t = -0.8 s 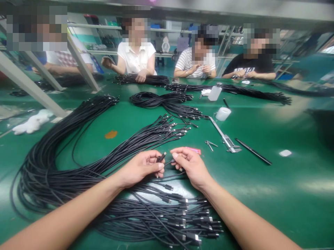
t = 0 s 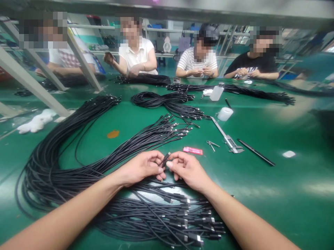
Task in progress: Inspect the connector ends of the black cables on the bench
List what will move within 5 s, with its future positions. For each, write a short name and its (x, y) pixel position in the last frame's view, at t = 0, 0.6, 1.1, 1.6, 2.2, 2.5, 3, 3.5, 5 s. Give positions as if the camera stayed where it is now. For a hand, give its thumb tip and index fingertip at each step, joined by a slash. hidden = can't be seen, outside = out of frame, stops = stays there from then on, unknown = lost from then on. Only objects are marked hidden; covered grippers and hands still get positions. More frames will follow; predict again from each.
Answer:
small bunch of black USB cables: (164, 162) (164, 164) (165, 166) (167, 169) (163, 175) (154, 184) (150, 188) (150, 191) hidden
small bunch of black USB cables: hidden hidden hidden hidden hidden hidden hidden (140, 136) (174, 137)
left hand: (167, 170)/(164, 166) (164, 174)/(160, 166) (166, 168)/(164, 163) (168, 167)/(164, 167) (168, 163)/(164, 169) (168, 159)/(163, 165) (140, 143)/(136, 132) (136, 143)/(129, 141) (180, 146)/(179, 145)
right hand: (167, 164)/(168, 162) (169, 164)/(170, 164) (168, 164)/(171, 168) (169, 165)/(169, 155) (165, 169)/(169, 174) (163, 179)/(164, 183) (165, 191)/(165, 191) (167, 192)/(163, 191) (169, 168)/(166, 172)

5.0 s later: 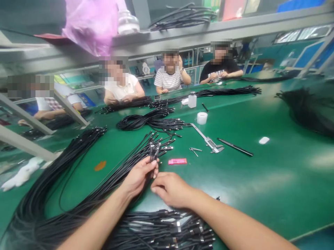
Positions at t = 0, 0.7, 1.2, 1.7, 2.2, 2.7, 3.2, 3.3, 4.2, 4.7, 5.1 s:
small bunch of black USB cables: (153, 156) (154, 164) (157, 166) (158, 166) (160, 167) (160, 168) (159, 165) (160, 165) (159, 168) (155, 167) (153, 166)
left hand: (159, 164)/(160, 162) (160, 171)/(160, 169) (165, 174)/(163, 169) (167, 175)/(164, 171) (167, 176)/(164, 175) (167, 177)/(164, 175) (165, 172)/(165, 171) (165, 172)/(165, 172) (166, 175)/(163, 172) (161, 175)/(159, 173) (160, 173)/(156, 170)
right hand: (154, 188)/(152, 193) (166, 153)/(168, 158) (173, 154)/(173, 154) (167, 168)/(168, 165) (166, 167)/(173, 168) (167, 167)/(170, 165) (168, 168)/(172, 169) (167, 168)/(171, 170) (167, 166)/(171, 171) (167, 166)/(171, 171) (169, 163)/(172, 166)

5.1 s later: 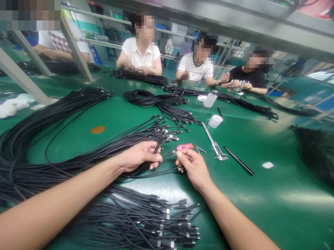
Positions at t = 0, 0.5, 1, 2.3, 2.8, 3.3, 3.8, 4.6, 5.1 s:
small bunch of black USB cables: (158, 149) (157, 149) (156, 149) (159, 148) (160, 151) stops
left hand: (164, 159)/(159, 155) (164, 158)/(159, 154) (164, 161)/(158, 155) (166, 157)/(161, 154) (167, 161)/(162, 159) (168, 163)/(162, 160) stops
right hand: (177, 152)/(176, 157) (170, 177)/(169, 182) (165, 195)/(162, 198) (159, 192)/(159, 197) (180, 151)/(178, 151) (182, 149)/(179, 156) (178, 153)/(176, 154) (173, 158)/(173, 151) (172, 158)/(176, 159)

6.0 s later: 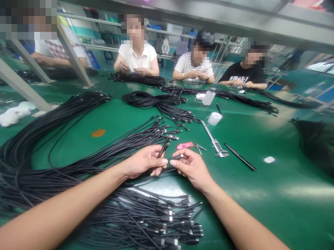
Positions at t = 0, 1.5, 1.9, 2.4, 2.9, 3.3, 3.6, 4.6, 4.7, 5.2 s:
small bunch of black USB cables: (162, 153) (167, 155) (167, 155) (166, 156) (162, 146) (164, 149) (165, 148) (172, 160) stops
left hand: (169, 163)/(165, 160) (171, 164)/(167, 160) (170, 163)/(168, 158) (170, 162)/(169, 162) (166, 150)/(166, 151) (166, 154)/(164, 158) (167, 154)/(165, 158) (173, 165)/(169, 169) (174, 165)/(167, 169) (174, 169)/(167, 168)
right hand: (170, 162)/(174, 158) (176, 153)/(174, 154) (176, 153)/(173, 153) (176, 152)/(177, 160) (170, 163)/(174, 170) (160, 191)/(164, 198) (160, 201)/(158, 205) (178, 149)/(179, 157) (179, 149)/(179, 158) (179, 150)/(175, 154)

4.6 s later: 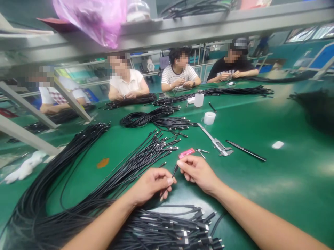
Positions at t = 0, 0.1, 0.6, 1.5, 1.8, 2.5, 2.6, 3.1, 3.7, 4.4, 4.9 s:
small bunch of black USB cables: hidden hidden hidden hidden (129, 164) (120, 153) (122, 150) (176, 156) (173, 169) (173, 165) (163, 166)
left hand: (176, 179)/(174, 183) (176, 178)/(172, 183) (178, 182)/(172, 182) (149, 172)/(150, 158) (133, 180)/(130, 152) (124, 158)/(122, 154) (129, 156)/(129, 148) (178, 162)/(176, 162) (171, 177)/(168, 175) (177, 172)/(170, 175) (171, 175)/(164, 174)
right hand: (176, 161)/(180, 168) (177, 161)/(181, 169) (177, 161)/(177, 166) (169, 194)/(165, 198) (169, 205)/(161, 203) (169, 230)/(160, 224) (168, 232)/(159, 223) (164, 193)/(162, 183) (179, 161)/(179, 162) (180, 159)/(180, 157) (187, 149)/(186, 150)

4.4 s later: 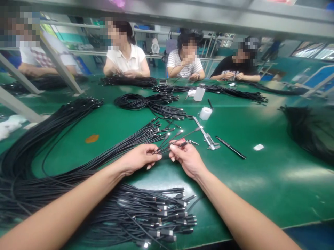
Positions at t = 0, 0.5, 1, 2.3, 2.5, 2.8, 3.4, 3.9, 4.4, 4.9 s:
small bunch of black USB cables: (163, 151) (154, 151) (155, 150) (154, 148) (154, 149) (155, 149) (156, 152) (156, 154) (155, 153) (151, 154)
left hand: (166, 157)/(159, 159) (159, 159)/(153, 158) (159, 158)/(153, 161) (159, 158)/(153, 160) (159, 159)/(154, 160) (159, 159)/(154, 160) (160, 163)/(157, 162) (159, 163)/(157, 163) (158, 162)/(158, 158) (151, 167)/(158, 153)
right hand: (171, 146)/(171, 144) (179, 138)/(178, 139) (181, 136)/(179, 141) (184, 136)/(186, 134) (177, 140)/(178, 135) (176, 140)/(173, 144) (166, 151)/(167, 150) (167, 152)/(166, 147) (167, 151)/(168, 149) (163, 157)/(164, 157)

